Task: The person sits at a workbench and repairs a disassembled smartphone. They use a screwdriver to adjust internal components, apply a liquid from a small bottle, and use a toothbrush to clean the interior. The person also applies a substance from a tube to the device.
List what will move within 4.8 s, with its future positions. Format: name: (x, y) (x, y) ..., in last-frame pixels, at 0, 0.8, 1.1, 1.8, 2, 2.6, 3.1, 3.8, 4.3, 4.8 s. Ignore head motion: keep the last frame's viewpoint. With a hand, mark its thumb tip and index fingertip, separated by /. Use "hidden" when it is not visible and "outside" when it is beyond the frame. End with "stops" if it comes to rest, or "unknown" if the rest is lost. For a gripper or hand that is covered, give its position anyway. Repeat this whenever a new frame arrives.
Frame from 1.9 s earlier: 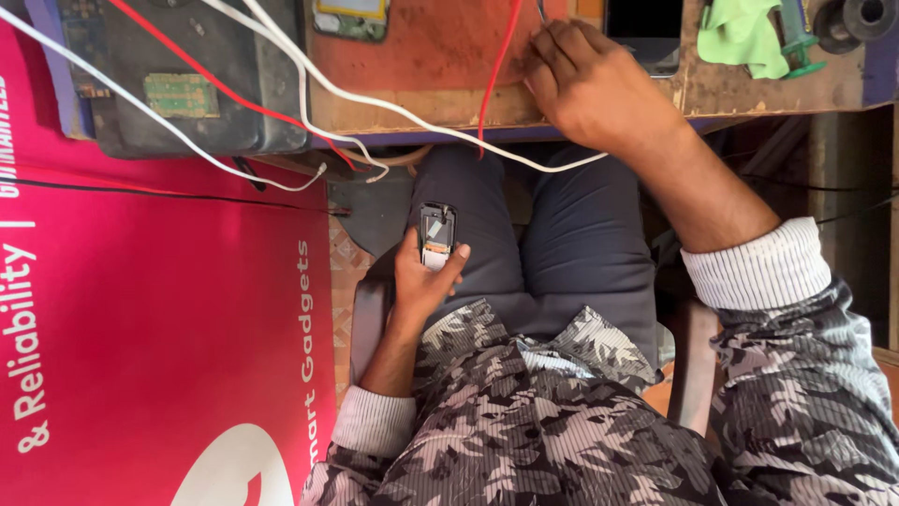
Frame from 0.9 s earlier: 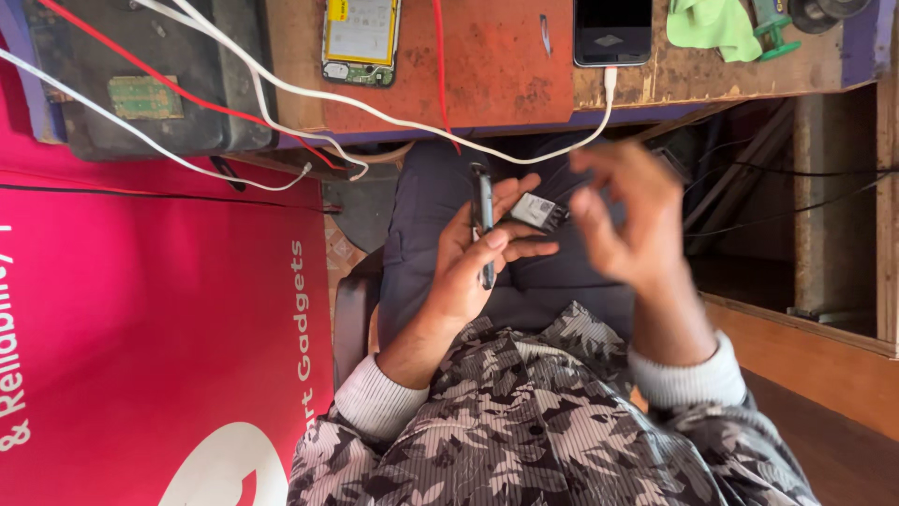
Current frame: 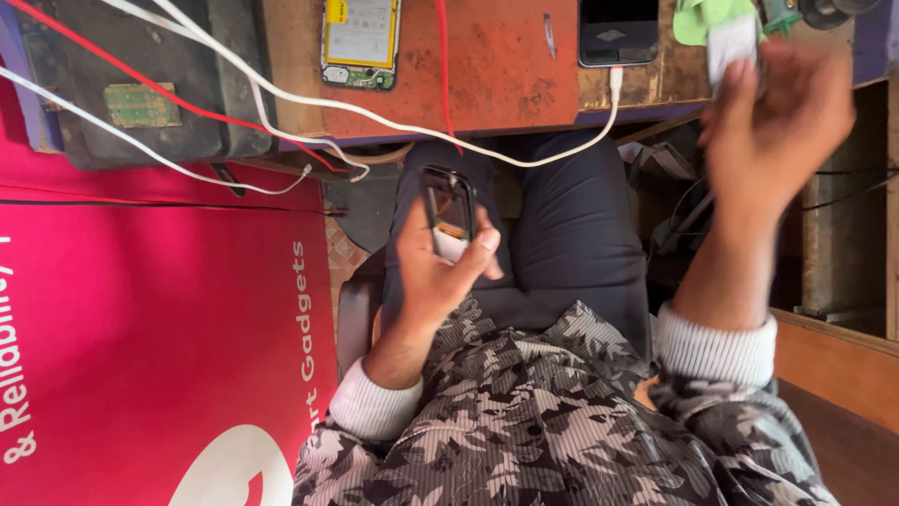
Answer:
small black opened phone: (449, 215) (435, 228) (466, 189) (289, 233) (317, 212) (472, 123) (518, 42) (501, 51) (499, 59) (528, 44)
small phone battery: (732, 51) (737, 4) stops
black smartphone: (618, 31) (612, 15) (618, 17) (401, 32) (358, 32) (341, 0) (341, 0) (341, 0) (348, 1) outside
opened smartphone with yellow-edged battery: (360, 41) (360, 41) (360, 41) (360, 41) (360, 41) (360, 41) (360, 41) (360, 41) (400, 6) outside
white charging cable: (438, 136) (438, 136) (439, 133) (228, 206) (228, 179) (247, 160) stops
red cable: (445, 73) (445, 73) (445, 73) (291, 103) (381, 73) outside stops
left hand: (491, 233)/(470, 206) (470, 244)/(443, 205) (497, 207)/(473, 161) (347, 211)/(292, 189) (359, 198)/(307, 179) (493, 149)/(449, 84) (536, 81)/outside (473, 101)/(438, 50) (415, 28)/outside (422, 41)/outside
right hand: (743, 63)/(759, 63) (582, 47)/outside (591, 34)/outside (419, 3)/outside (369, 9)/(387, 17) outside (599, 5)/outside (591, 55)/(592, 35) (464, 122)/(536, 7) (510, 123)/outside

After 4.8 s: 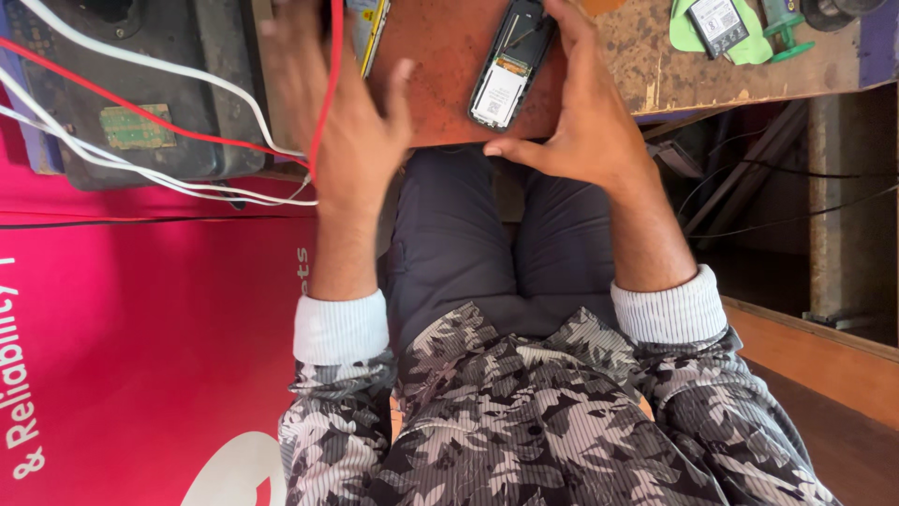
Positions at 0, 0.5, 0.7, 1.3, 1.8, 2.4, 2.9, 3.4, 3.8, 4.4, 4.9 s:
small black opened phone: (511, 66) (515, 65) (521, 62) (525, 54) (527, 56) (526, 59) (519, 73) (520, 71) (518, 62) (512, 61) (511, 56)
left hand: (407, 66)/(348, 16) (500, 113)/(473, 47) (505, 111)/(482, 46) (507, 109)/(482, 51) (509, 110)/(491, 59) (506, 109)/(487, 58) (502, 131)/(480, 60) (497, 134)/(462, 53) (490, 112)/(464, 52) (486, 108)/(470, 67) (475, 94)/(463, 42)
right hand: (498, 142)/(562, 9) (619, 42)/outside (618, 32)/outside (645, 37)/outside (655, 35)/outside (657, 38)/outside (551, 81)/(589, 16) (525, 136)/(564, 2) (543, 117)/(574, 4) (577, 73)/(566, 43) (558, 43)/(567, 20)

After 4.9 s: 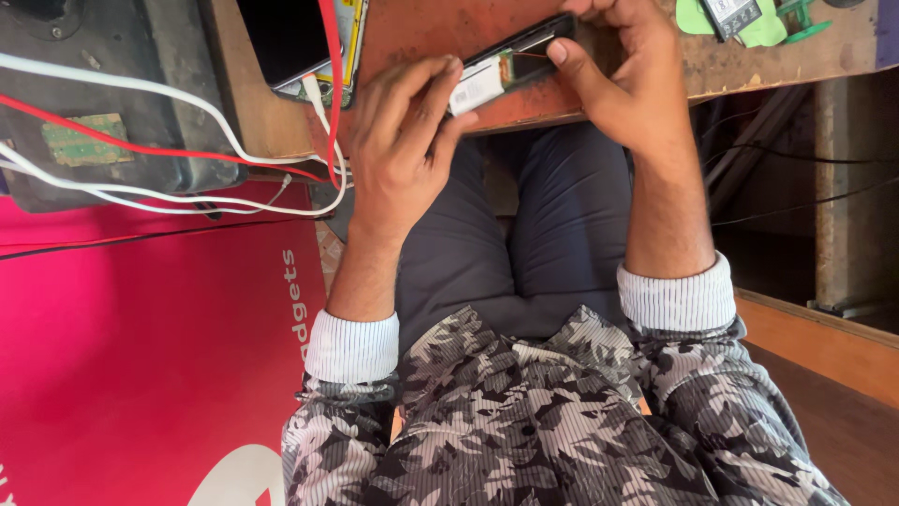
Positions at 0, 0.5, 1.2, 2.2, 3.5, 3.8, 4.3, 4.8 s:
small black opened phone: (508, 66) (520, 57) (510, 53) (517, 31) (492, 48) (493, 48) (487, 65) (493, 67)
syringe with green plunger: (796, 11) (796, 11) (796, 11) (796, 11) (796, 11) (796, 11) outside hidden
left hand: (471, 108)/(456, 55) (513, 58)/(508, 26) (508, 47)/(500, 19) (511, 59)/(513, 29) (479, 103)/(432, 40) (463, 99)/(439, 42) (454, 104)/(441, 45) (470, 114)/(447, 56)
right hand: (559, 49)/(569, 25) (547, 52)/(547, 28) (529, 60)/(538, 31) (535, 60)/(555, 8) (812, 29)/(839, 2) (798, 43)/(821, 23) outside/(830, 1) outside

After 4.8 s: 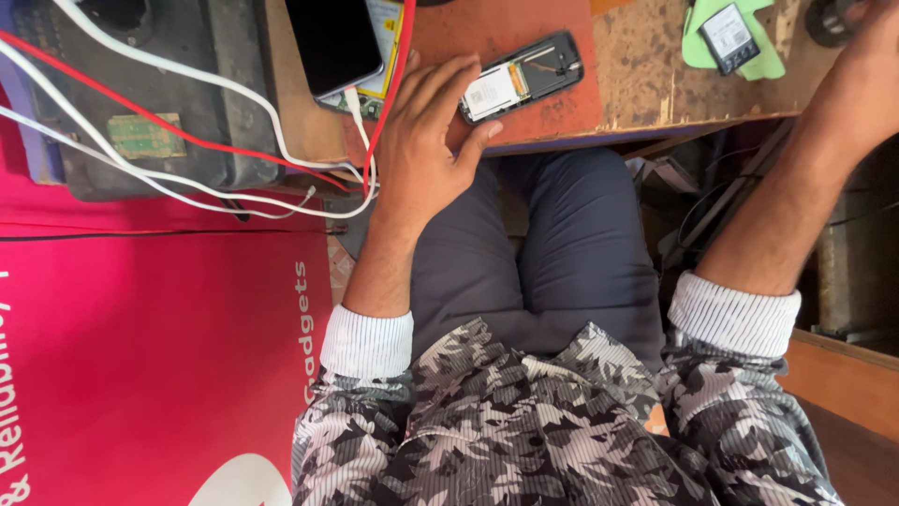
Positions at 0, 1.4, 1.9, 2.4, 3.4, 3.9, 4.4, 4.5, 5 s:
syringe with green plunger: hidden (736, 104) (721, 106) (719, 106) (633, 124) (514, 166) stops
left hand: (493, 123)/(476, 68) outside unknown
right hand: (894, 9)/(861, 10) (781, 117)/(679, 94) (773, 117)/(667, 95) (770, 117)/(663, 95) (704, 220)/(609, 162) (511, 236)/(508, 188) stops

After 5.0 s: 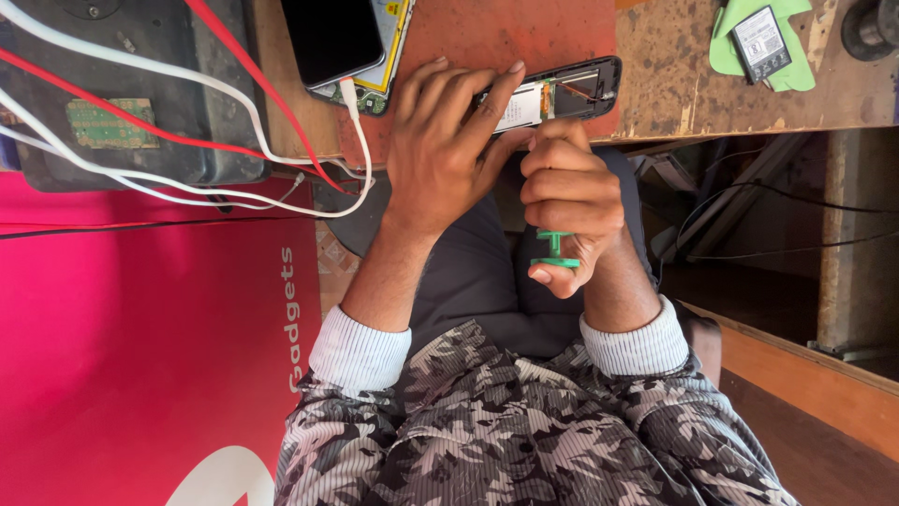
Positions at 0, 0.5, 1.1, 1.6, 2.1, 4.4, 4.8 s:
syringe with green plunger: (553, 222) (555, 225) (554, 228) (553, 232) (629, 222) (824, 66) (824, 66)
right hand: (531, 270)/(533, 218) (531, 273)/(533, 221) (530, 278)/(533, 226) (528, 282)/(532, 230) (604, 264)/(601, 212) outside outside

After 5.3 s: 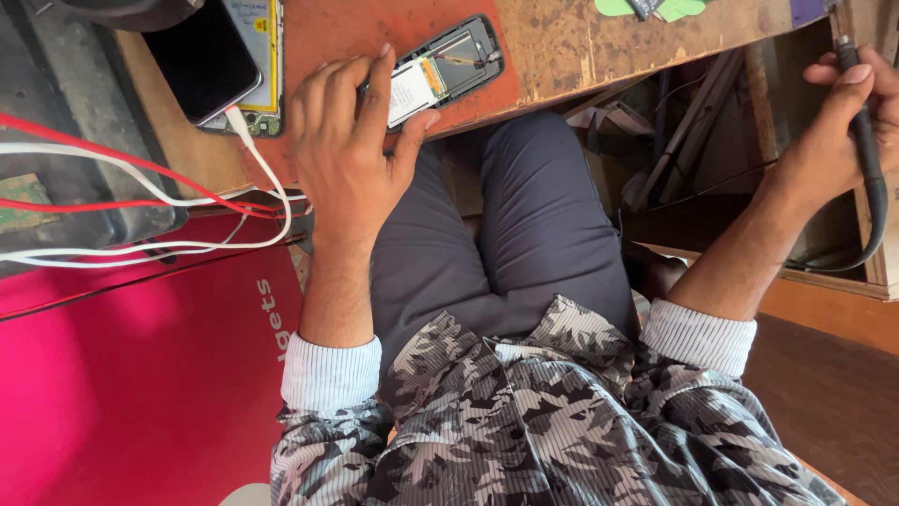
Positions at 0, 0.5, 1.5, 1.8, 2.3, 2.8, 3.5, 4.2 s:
black soldering iron: (858, 110) (858, 104) (554, 148) (486, 134) (486, 137) (482, 139) stops
left hand: (436, 110)/(386, 53) (435, 111)/(381, 51) (413, 107)/(382, 60) (412, 101)/(378, 61) stops
right hand: (871, 56)/(871, 42) (857, 55)/(870, 38) (530, 124)/(534, 98) (470, 122)/(474, 104) (473, 126)/(478, 113) (470, 127)/(475, 114) stops

